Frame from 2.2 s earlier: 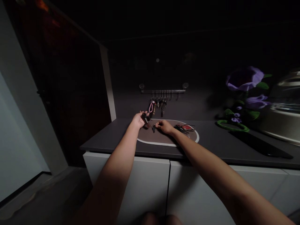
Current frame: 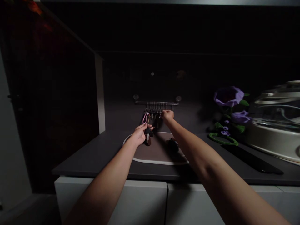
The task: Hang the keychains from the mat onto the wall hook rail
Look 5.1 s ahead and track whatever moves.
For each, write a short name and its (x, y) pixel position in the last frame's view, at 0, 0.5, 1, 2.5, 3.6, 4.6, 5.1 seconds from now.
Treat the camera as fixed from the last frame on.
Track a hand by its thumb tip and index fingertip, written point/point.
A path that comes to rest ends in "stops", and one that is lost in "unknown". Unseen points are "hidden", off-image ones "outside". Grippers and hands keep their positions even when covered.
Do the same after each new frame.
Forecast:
car key with brown strap: (148, 134) (148, 133) (148, 134) (154, 133) hidden (162, 118) (163, 118)
left hand: (148, 124)/(149, 124) (147, 123)/(148, 123) (148, 123)/(149, 123) (155, 127)/(154, 130) (157, 129)/(155, 130) stops

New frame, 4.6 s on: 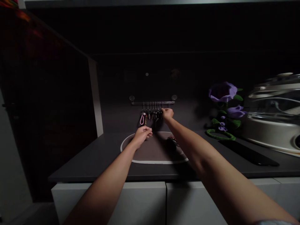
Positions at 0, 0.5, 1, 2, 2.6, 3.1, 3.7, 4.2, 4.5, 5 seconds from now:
key bunch with dark green fob and red tag: (172, 142) (172, 142) (172, 142) (173, 144) (169, 140) (168, 137) (169, 136) (169, 137) (169, 135) (171, 125)
left hand: (152, 129)/(152, 131) (152, 130)/(151, 131) (156, 133)/(155, 132) (168, 138)/(166, 141) (166, 131)/(165, 133) (163, 127)/(164, 128) (165, 125)/(164, 127) (163, 126)/(164, 127) (163, 128)/(165, 129) (161, 126)/(162, 127)
right hand: (162, 109)/(161, 110) (162, 112)/(162, 112) (169, 122)/(168, 120) (172, 134)/(169, 131) (171, 133)/(167, 131) (170, 131)/(167, 131) (170, 131)/(167, 130) (172, 128)/(170, 128) (171, 126)/(170, 126) (170, 114)/(171, 116)

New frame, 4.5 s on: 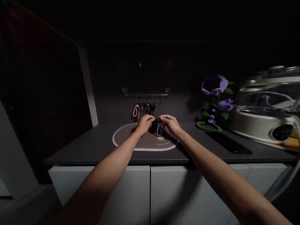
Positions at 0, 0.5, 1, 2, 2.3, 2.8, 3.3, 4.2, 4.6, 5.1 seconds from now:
key bunch with dark green fob and red tag: (157, 126) (161, 116) (159, 108) stops
small reddish key on a ring: hidden hidden hidden hidden hidden (160, 129) (160, 129) (160, 125) (162, 124) (166, 110)
left hand: (154, 119)/(155, 120) (152, 117)/(153, 118) (148, 117)/(151, 119) (147, 117)/(149, 119) (148, 117)/(150, 120) (152, 121)/(154, 123) stops
right hand: (161, 117)/(160, 117) (161, 106)/(162, 108) (159, 98)/(159, 99) (159, 101)/(158, 101) (160, 103)/(159, 102) (161, 123)/(161, 124) (159, 129)/(160, 130) (161, 124)/(161, 125) (162, 120)/(163, 121) (166, 104)/(167, 106)

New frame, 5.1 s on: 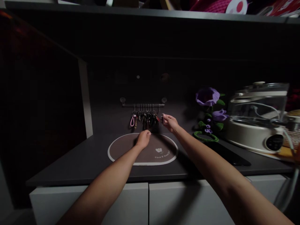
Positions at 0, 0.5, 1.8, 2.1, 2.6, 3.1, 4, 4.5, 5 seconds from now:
pink loop keychain: (133, 121) (133, 121) (133, 121) (133, 121) (133, 121) (133, 121) (135, 112) (136, 106) (130, 120)
key bunch with dark green fob and red tag: (156, 121) (156, 121) (156, 121) (156, 121) (156, 121) (156, 121) (152, 116) (154, 109) (157, 118)
small reddish key on a ring: (163, 120) (161, 113) (159, 116) (159, 116) (159, 116) hidden hidden hidden hidden
silver metal keychain: hidden hidden hidden hidden hidden hidden hidden (147, 110) (138, 128)
left hand: (150, 134)/(151, 136) (150, 134)/(151, 136) (150, 134)/(144, 119) (136, 149)/(126, 127) (135, 149)/(123, 129) (137, 120)/(131, 116) unknown
right hand: (163, 115)/(164, 116) (161, 108)/(161, 109) (156, 126)/(161, 117) (154, 146)/(160, 125) (153, 148)/(158, 127) (157, 115)/(163, 112) (157, 110)/(153, 111) (160, 106)/(159, 106) unknown

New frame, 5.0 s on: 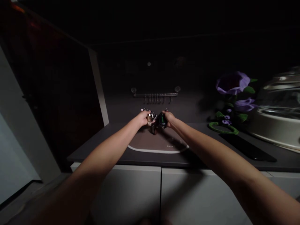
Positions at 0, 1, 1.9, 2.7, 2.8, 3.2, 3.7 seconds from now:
pink loop keychain: (143, 111) (133, 135) stops
key bunch with dark green fob and red tag: (170, 109) (178, 131) stops
silver metal keychain: (150, 119) (145, 132) stops
left hand: (151, 112)/(152, 111) (144, 115)/(142, 120) (138, 119)/(135, 133) (144, 121)/(146, 121) (145, 124)/(147, 124) (146, 129)/(148, 129) (146, 129)/(146, 131)

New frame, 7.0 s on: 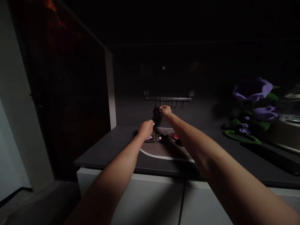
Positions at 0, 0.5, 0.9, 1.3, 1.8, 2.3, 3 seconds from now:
silver metal keychain: (157, 137) (157, 137) (157, 137) (157, 137) (157, 137) (157, 135) (158, 127)
left hand: (153, 124)/(154, 126) (158, 128)/(159, 128) (161, 133)/(160, 133) (159, 134)/(158, 136) (157, 131)/(156, 133) (157, 126)/(156, 129) (154, 119)/(154, 122)
right hand: (159, 107)/(158, 108) (165, 116)/(165, 116) (167, 131)/(165, 130) (166, 133)/(163, 132) (165, 132)/(163, 131) (165, 132)/(163, 131) (162, 125)/(162, 124)

